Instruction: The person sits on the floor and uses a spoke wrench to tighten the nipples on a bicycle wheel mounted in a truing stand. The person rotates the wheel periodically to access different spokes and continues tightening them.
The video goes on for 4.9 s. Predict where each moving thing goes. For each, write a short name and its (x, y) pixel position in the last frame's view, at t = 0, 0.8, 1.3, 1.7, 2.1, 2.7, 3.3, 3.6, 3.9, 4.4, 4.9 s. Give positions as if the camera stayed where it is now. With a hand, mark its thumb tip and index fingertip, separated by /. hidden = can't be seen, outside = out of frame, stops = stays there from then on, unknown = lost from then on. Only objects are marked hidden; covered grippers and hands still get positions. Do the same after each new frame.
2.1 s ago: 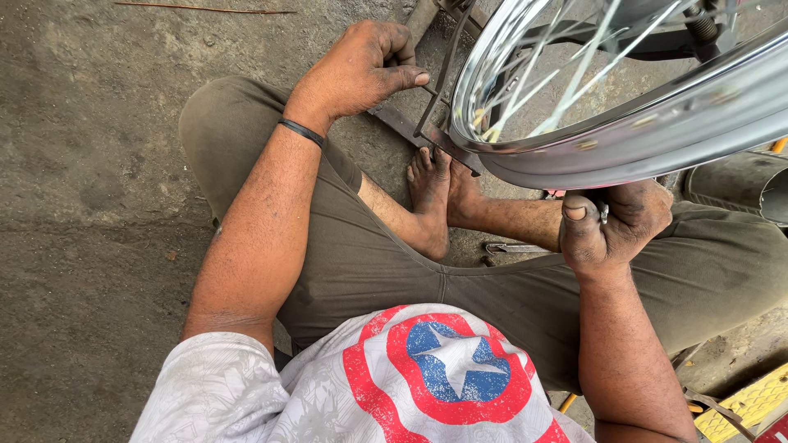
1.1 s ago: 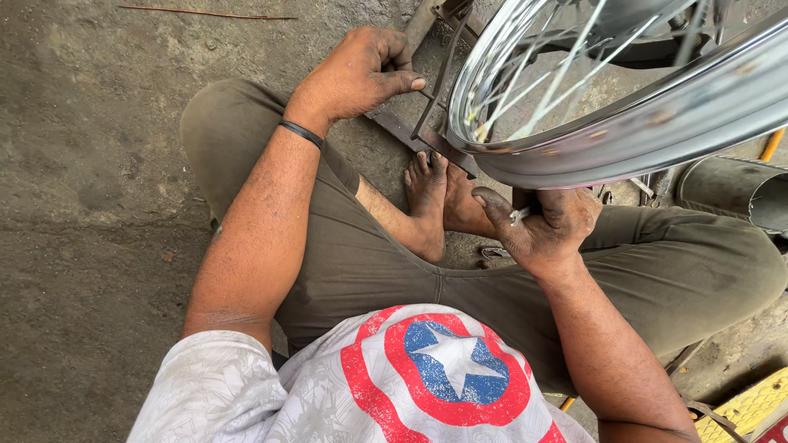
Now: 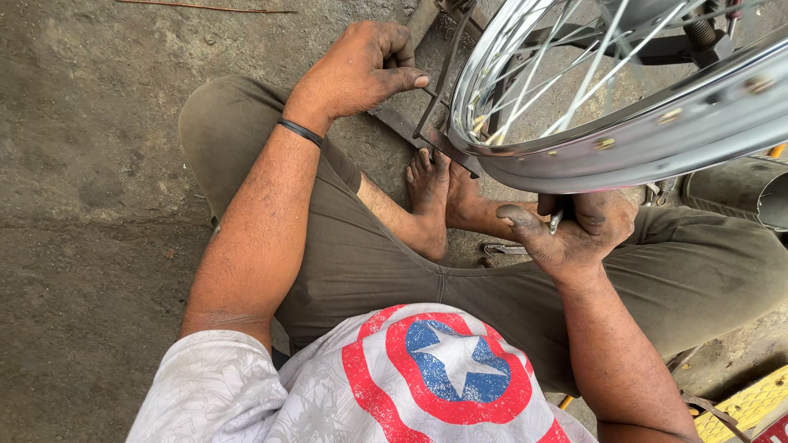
silver spoked wheel: (616, 84) (530, 110) (462, 58) (510, 62) (522, 55) (572, 34) outside (637, 33) outside outside outside
small silver spoke wrench: (555, 220) (477, 194) (511, 167) (549, 151) (556, 141) (566, 129) (521, 133) (636, 83) (659, 91) (631, 91) hidden
left hand: (426, 82)/(400, 75) (409, 83)/(390, 74) (453, 179)/(461, 115) (495, 150)/(497, 96) (511, 129)/(518, 64) (549, 103)/(555, 33) (578, 79)/(555, 37) (641, 82)/(635, 43) (625, 77)/(637, 17) (636, 76)/(657, 33) (628, 84)/(654, 31)
right hand: (505, 210)/(546, 172) (482, 189)/(492, 164) (517, 185)/(525, 167) (552, 172)/(565, 154) (660, 65)/(634, 74) (587, 131)/(588, 161) (526, 150)/(523, 176) (632, 121)/(622, 167) (678, 92)/(678, 115) (636, 88)/(620, 108) (583, 95)/(567, 74)

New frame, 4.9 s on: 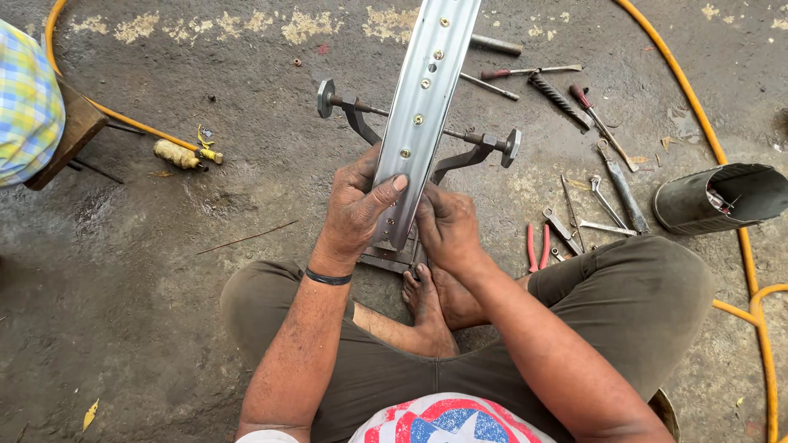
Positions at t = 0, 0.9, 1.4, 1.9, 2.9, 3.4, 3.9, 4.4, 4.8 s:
silver spoked wheel: (421, 111) (408, 165) (404, 171) (409, 158) (408, 160) (410, 140) stops
small silver spoke wrench: hidden hidden (425, 209) (421, 227) (413, 236) (456, 137) (451, 134) hidden hidden
left hand: (402, 179)/(411, 154) (405, 176)/(407, 159) (396, 208)/(391, 189) (397, 205)/(397, 185) (395, 207)/(398, 196) (389, 116)/(394, 93) (387, 116)/(393, 102) (364, 136)/(374, 119) (359, 134)/(366, 116)
right hand: (416, 193)/(408, 188) (419, 203)/(424, 221) (433, 212)/(432, 206) (429, 235)/(440, 231) (419, 239)/(432, 242) (444, 128)/(448, 119) (435, 120)/(437, 114) (418, 143)/(424, 116) (429, 132)/(421, 129)

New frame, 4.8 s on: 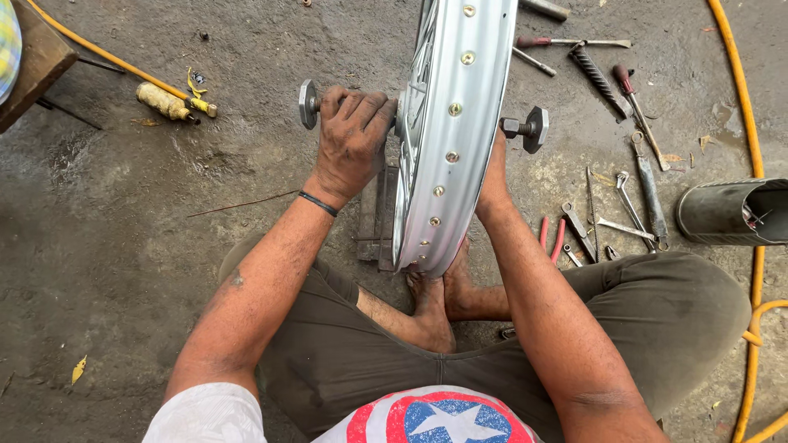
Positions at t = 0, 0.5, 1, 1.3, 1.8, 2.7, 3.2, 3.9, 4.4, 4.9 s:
silver spoked wheel: (449, 123) (449, 123) (449, 123) (449, 123) (447, 110) (431, 239) (431, 239) (431, 239) (425, 238) (423, 233)
left hand: (384, 115)/(395, 95) (352, 59)/(337, 61) (350, 42)/(323, 78) (378, 133)/(385, 105) outside (372, 250)/(379, 236) (367, 246)/(370, 238) (355, 248)/(369, 234) (404, 291)/(390, 267) (403, 276)/(398, 261)
right hand: (465, 118)/(454, 111) (533, 95)/(532, 90) (526, 78)/(523, 106) (469, 130)/(475, 126) (462, 135)/(463, 110) (482, 172)/(484, 162) (444, 252)/(445, 236) (444, 253)/(448, 246) stops

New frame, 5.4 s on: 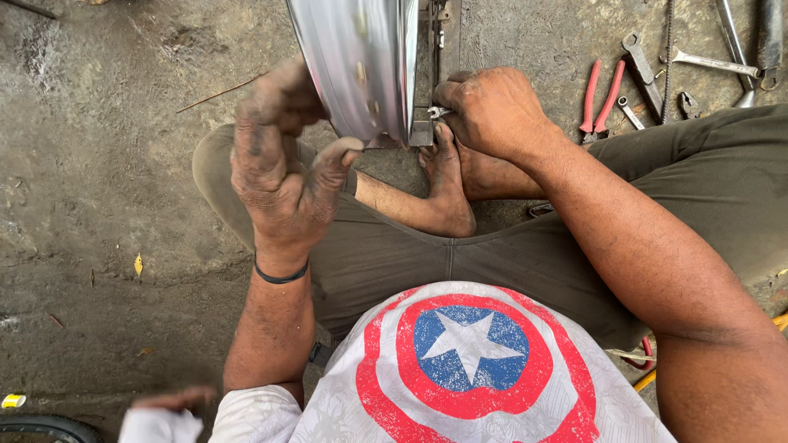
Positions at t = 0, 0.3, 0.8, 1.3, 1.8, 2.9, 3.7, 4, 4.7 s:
silver spoked wheel: (359, 68) (362, 63) (363, 76) (361, 76) (361, 72) (355, 53) outside outside (391, 22)
left hand: (362, 145)/(321, 96) (370, 131)/(306, 77) (366, 115)/(339, 89) (380, 146)/(362, 129) (376, 137)/(361, 122) (379, 129)/(369, 103) (395, 104)/(384, 76) (394, 104)/(379, 78) (381, 128)/(372, 104)
right hand: (448, 117)/(442, 100) (444, 120)/(439, 97) (450, 113)/(443, 98) (449, 108)/(442, 96) (446, 112)/(442, 98) (396, 104)/(393, 80) (456, 41)/(469, 36) (446, 94)/(439, 81) (432, 111)/(446, 90)

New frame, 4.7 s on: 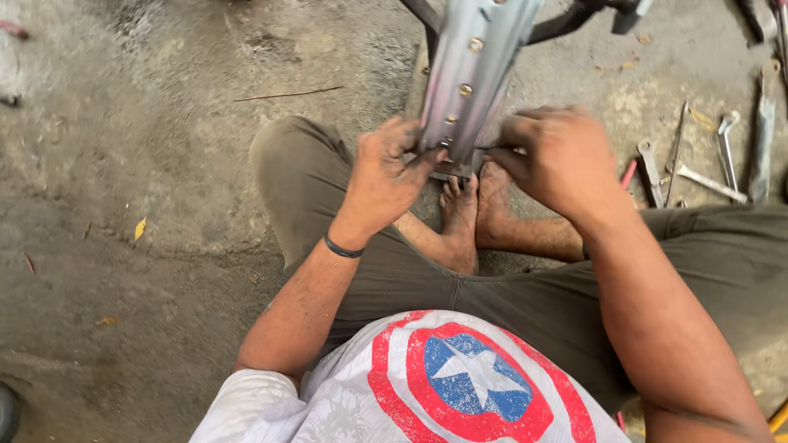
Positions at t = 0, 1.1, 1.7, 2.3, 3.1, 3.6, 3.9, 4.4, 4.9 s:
silver spoked wheel: (474, 74) outside outside outside outside (474, 33) (456, 85) stops
small silver spoke wrench: (485, 148) hidden hidden hidden (526, 65) (582, 57) (565, 71) (575, 84) (525, 126)
left hand: (439, 156)/(439, 133) (457, 125)/(451, 66) (451, 121)/(447, 93) (452, 128)/(453, 105) (465, 57)/(450, 42) unknown
right hand: (487, 153)/(504, 138) (514, 93)/(526, 94) (488, 133)/(489, 119) (497, 116)/(512, 82) (543, 76)/(560, 95) (596, 73)/(609, 91) (584, 75)/(586, 92) (579, 85)/(585, 103) (574, 88)/(567, 94)

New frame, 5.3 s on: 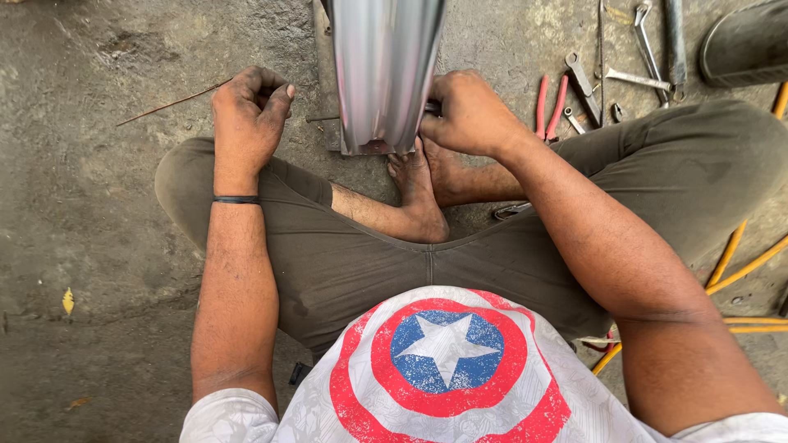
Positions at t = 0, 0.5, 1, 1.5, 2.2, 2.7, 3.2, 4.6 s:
silver spoked wheel: (384, 71) (384, 71) (371, 74) (362, 73) (387, 63) (401, 80) (367, 81) (375, 70)
small silver spoke wrench: (431, 107) (412, 112) (412, 113) (409, 113) (407, 112) (407, 111) (405, 108) (399, 115)
left hand: (289, 87)/(284, 88) (292, 98)/(292, 92) (372, 150)/(362, 130) (365, 152)/(359, 133) (364, 154)/(330, 102) (361, 136)/(341, 108) (358, 154)/(341, 133) (360, 136)/(361, 133)
right hand: (420, 114)/(428, 106) (418, 120)/(419, 109) (414, 123)/(418, 110) (415, 122)/(413, 105) (415, 120)/(409, 102) (412, 120)/(409, 101) (412, 118)/(409, 102) (427, 119)/(422, 106)

